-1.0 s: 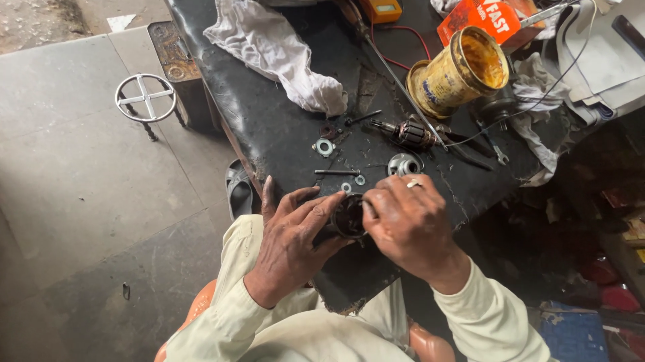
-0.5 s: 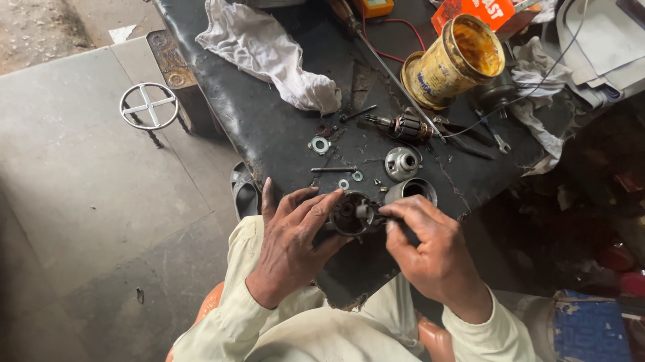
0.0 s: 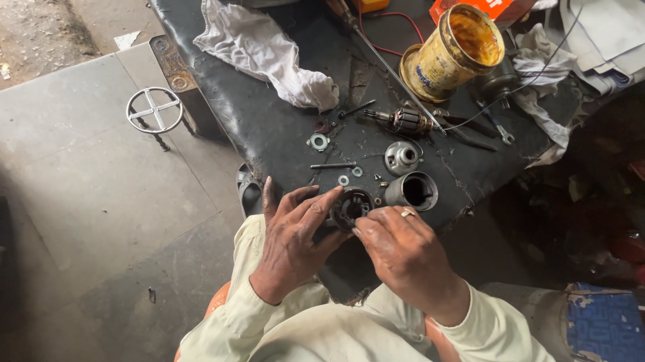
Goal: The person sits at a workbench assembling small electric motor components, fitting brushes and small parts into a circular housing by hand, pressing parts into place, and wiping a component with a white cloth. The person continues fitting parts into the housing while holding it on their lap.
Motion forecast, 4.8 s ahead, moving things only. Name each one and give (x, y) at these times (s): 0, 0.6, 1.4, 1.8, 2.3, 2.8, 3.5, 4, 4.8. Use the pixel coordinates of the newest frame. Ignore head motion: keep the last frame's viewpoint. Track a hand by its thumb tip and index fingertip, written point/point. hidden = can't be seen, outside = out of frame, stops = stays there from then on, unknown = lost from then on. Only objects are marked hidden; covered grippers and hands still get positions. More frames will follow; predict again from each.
round metal brush housing: (353, 209) (353, 209) (355, 212) (356, 211) (355, 213) (350, 210) (354, 210) (322, 236) (222, 308)
left hand: (348, 235)/(339, 186) (347, 236)/(341, 187) (351, 239)/(345, 189) (353, 241)/(345, 188) (348, 230)/(345, 188) (353, 239)/(341, 184) (343, 233)/(340, 187) (332, 265)/(304, 213) (236, 328)/(205, 287)
right hand: (361, 232)/(361, 221) (358, 235)/(355, 222) (385, 229)/(384, 211) (372, 235)/(370, 207) (371, 243)/(369, 212) (367, 209)/(368, 198) (387, 206)/(394, 196) (351, 255)/(346, 215) (248, 305)/(238, 287)

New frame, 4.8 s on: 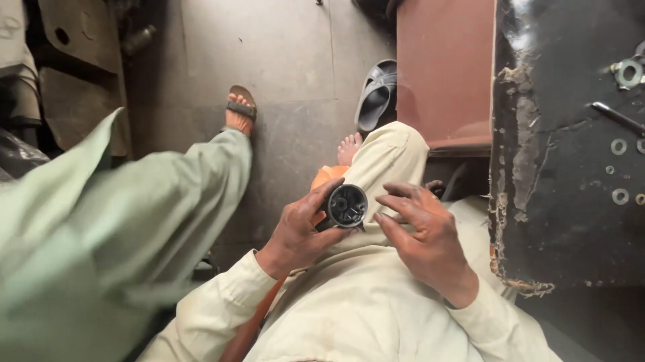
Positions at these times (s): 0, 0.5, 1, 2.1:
small metal spring: hidden hidden (387, 180) (363, 174)
left hand: (351, 231)/(341, 178) (352, 225)/(339, 171) (347, 230)/(333, 176) (330, 207)/(338, 182)
right hand: (381, 219)/(381, 197) (353, 203)/(351, 180) (381, 185)/(378, 175) (366, 183)/(361, 171)

